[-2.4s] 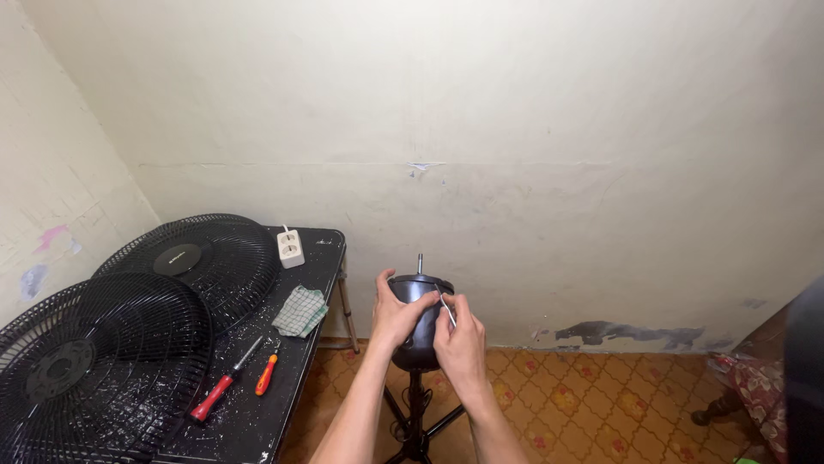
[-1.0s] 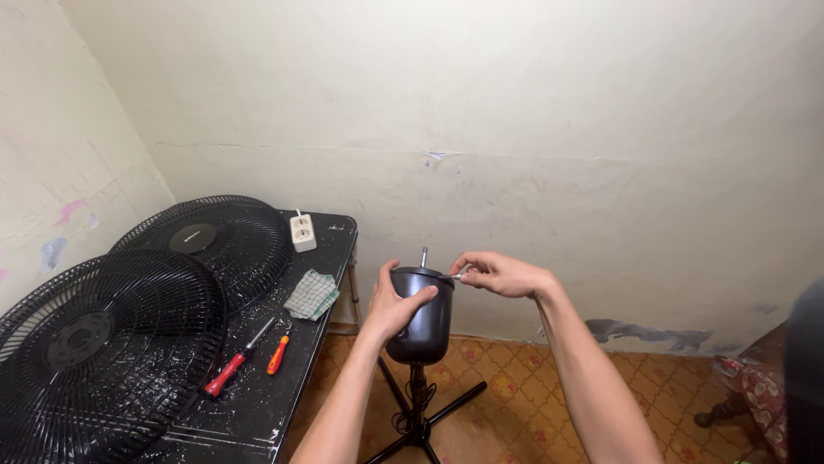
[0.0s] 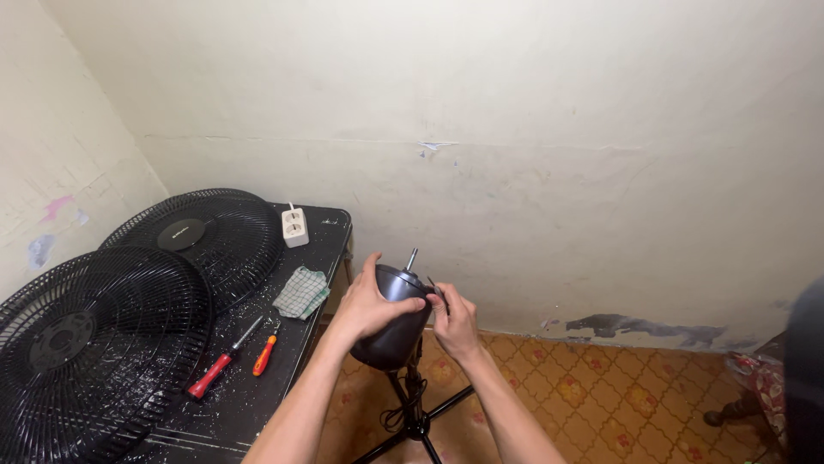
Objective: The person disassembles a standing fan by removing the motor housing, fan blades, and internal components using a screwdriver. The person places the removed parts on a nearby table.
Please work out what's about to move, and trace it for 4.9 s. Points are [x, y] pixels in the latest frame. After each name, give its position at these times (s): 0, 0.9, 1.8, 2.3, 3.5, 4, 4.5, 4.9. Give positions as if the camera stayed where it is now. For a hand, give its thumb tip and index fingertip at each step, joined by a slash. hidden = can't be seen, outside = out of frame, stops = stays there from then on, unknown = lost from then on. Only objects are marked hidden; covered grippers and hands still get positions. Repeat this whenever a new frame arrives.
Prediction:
black standing fan body with motor: [390, 333] [388, 326] [390, 314] stops
slim silver screwdriver: [438, 293] [445, 285] [421, 359] [451, 342] [402, 309] stops
left hand: [420, 306]/[372, 252] [419, 364]/[401, 347] [404, 358]/[413, 349] [372, 341]/[358, 328] [404, 316]/[385, 268] [405, 332]/[386, 269] stops
right hand: [430, 293]/[432, 288] [422, 292]/[439, 296] [395, 355]/[433, 345] [430, 338]/[453, 348] [411, 314]/[412, 307] stops

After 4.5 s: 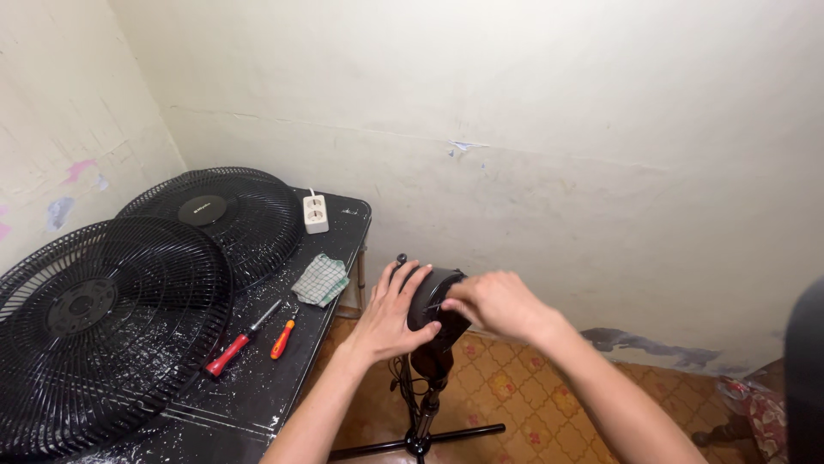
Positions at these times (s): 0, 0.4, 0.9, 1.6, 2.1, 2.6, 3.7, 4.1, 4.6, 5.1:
black standing fan body with motor: [424, 307] [422, 305] [432, 309] [427, 302] [419, 306] [426, 301] [413, 293] [416, 295] [401, 328] [401, 338]
round black slotted motor cover: [447, 291] [447, 291] [447, 291] [447, 291] [457, 294] [464, 300] [518, 332] stops
slim silver screwdriver: [436, 307] [437, 308] [456, 304] [479, 299] [485, 290] [482, 296] [511, 359] [508, 377] [479, 367] [457, 366]
left hand: [436, 328]/[425, 267] [437, 328]/[424, 266] [445, 317]/[438, 276] [423, 317]/[433, 260] [434, 330]/[437, 269] [433, 326]/[430, 285] [433, 349]/[425, 323] [449, 334]/[436, 320] [442, 350]/[425, 344] [347, 315]/[353, 298]
right hand: [446, 307]/[457, 304] [448, 310]/[451, 301] [455, 307]/[460, 298] [447, 319]/[478, 286] [446, 310]/[466, 277] [451, 309]/[464, 280] [512, 352]/[502, 360] [510, 369]/[496, 366] [478, 365]/[468, 349] [459, 365]/[451, 344]

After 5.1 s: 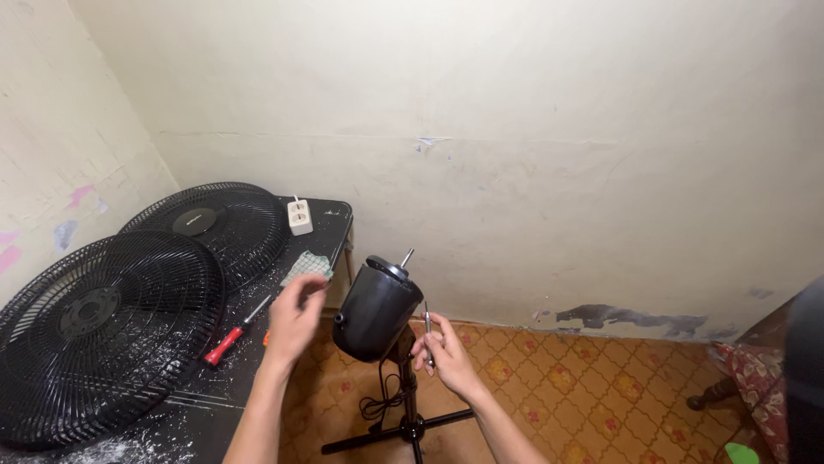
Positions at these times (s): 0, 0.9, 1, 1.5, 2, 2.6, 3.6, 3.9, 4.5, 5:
black standing fan body with motor: [376, 314] [376, 309] [375, 312] [373, 314] [375, 313] [372, 308] [411, 265] stops
slim silver screwdriver: [429, 335] [408, 306] [407, 306] [428, 295] [444, 299] [455, 263] [502, 280] [510, 292] [466, 307] [390, 332]
left hand: [320, 294]/[324, 279] [407, 283]/[382, 227] [406, 284]/[382, 229] [398, 297]/[384, 235] [405, 296]/[382, 230] [380, 349]/[367, 327] [436, 314]/[429, 298] [437, 319]/[426, 315] [448, 340]/[438, 332] [380, 359]/[373, 352]
right hand: [429, 334]/[423, 317] [406, 313]/[411, 295] [405, 311]/[406, 297] [423, 295]/[416, 286] [447, 298]/[442, 310] [455, 265]/[442, 277] [501, 271]/[494, 280] [511, 281]/[498, 283] [471, 299]/[462, 291] [388, 336]/[381, 330]

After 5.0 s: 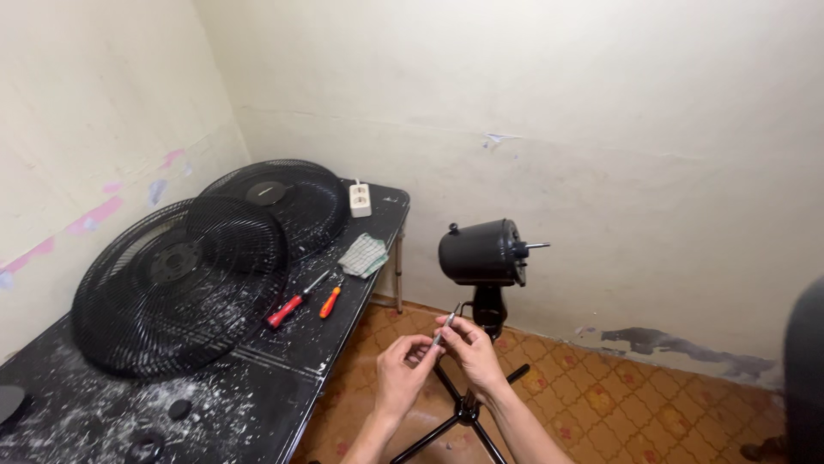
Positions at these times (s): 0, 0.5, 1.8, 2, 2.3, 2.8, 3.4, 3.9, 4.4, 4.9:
black standing fan body with motor: [480, 260] [480, 260] [474, 266] [475, 268] [475, 270] [476, 269] [474, 270] [476, 268] [483, 243] [490, 252]
slim silver screwdriver: [445, 326] [336, 306] stops
red-handled screwdriver: [295, 302] [295, 302] [301, 290] [305, 290] [312, 290] [308, 291] stops
left hand: [435, 350]/[429, 342] [336, 311]/[329, 311] [292, 306]/[286, 290] [294, 305]/[290, 299] [309, 303]/[303, 295] [308, 303]/[301, 294] [379, 301]/[383, 292] [507, 303]/[477, 286] [485, 307]/[485, 284] [484, 328]/[487, 308]
right hand: [446, 329]/[438, 322] [500, 316]/[513, 308] [475, 306]/[493, 287] [476, 306]/[493, 287] [475, 308]/[492, 287] [476, 309]/[494, 290] [480, 322]/[498, 293] [497, 328]/[496, 310] [463, 332]/[497, 309] [449, 339]/[479, 330]

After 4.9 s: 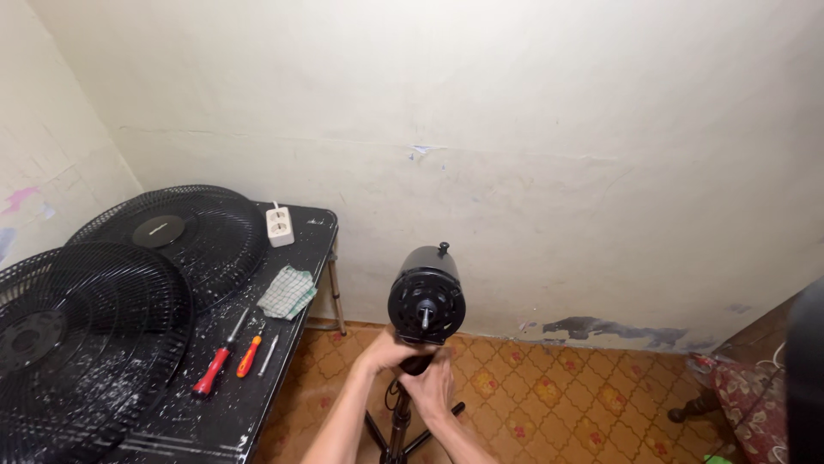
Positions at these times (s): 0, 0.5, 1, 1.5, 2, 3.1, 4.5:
black standing fan body with motor: [429, 268] [434, 255] [480, 259] [461, 267] [461, 275] [440, 273] [440, 273]
round black slotted motor cover: [426, 305] [426, 305] [426, 305] [426, 305] [426, 305] [426, 305] [454, 338]
left hand: [432, 350]/[434, 326] [449, 322]/[444, 305] [475, 331]/[465, 298] [458, 339]/[453, 316] [454, 344]/[444, 317] [386, 308]/[385, 285] [399, 341]/[409, 305]
right hand: [397, 365]/[428, 348] [422, 348]/[446, 323] [454, 345]/[465, 331] [436, 364]/[441, 352] [433, 372]/[457, 338] [486, 318]/[485, 296] [486, 348]/[493, 310]

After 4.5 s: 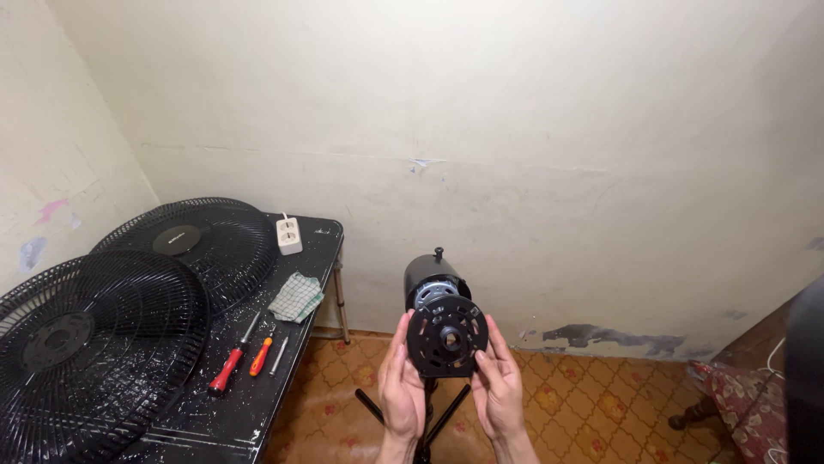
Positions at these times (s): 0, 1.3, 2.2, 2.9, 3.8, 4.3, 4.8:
round black slotted motor cover: [447, 336] [462, 326] [457, 321] [494, 334] [456, 369] [368, 404] [293, 426]
left hand: [397, 344]/[407, 311] [388, 364]/[411, 321] [389, 343]/[430, 318] [398, 337]/[416, 293] [401, 325]/[429, 298] [375, 369]/[384, 342] [366, 397]/[347, 369]
right hand: [479, 352]/[486, 316] [403, 392]/[408, 347] [409, 404]/[435, 343] [488, 361]/[485, 330] [479, 361]/[464, 341] [444, 361]/[447, 322] [401, 373]/[397, 340]

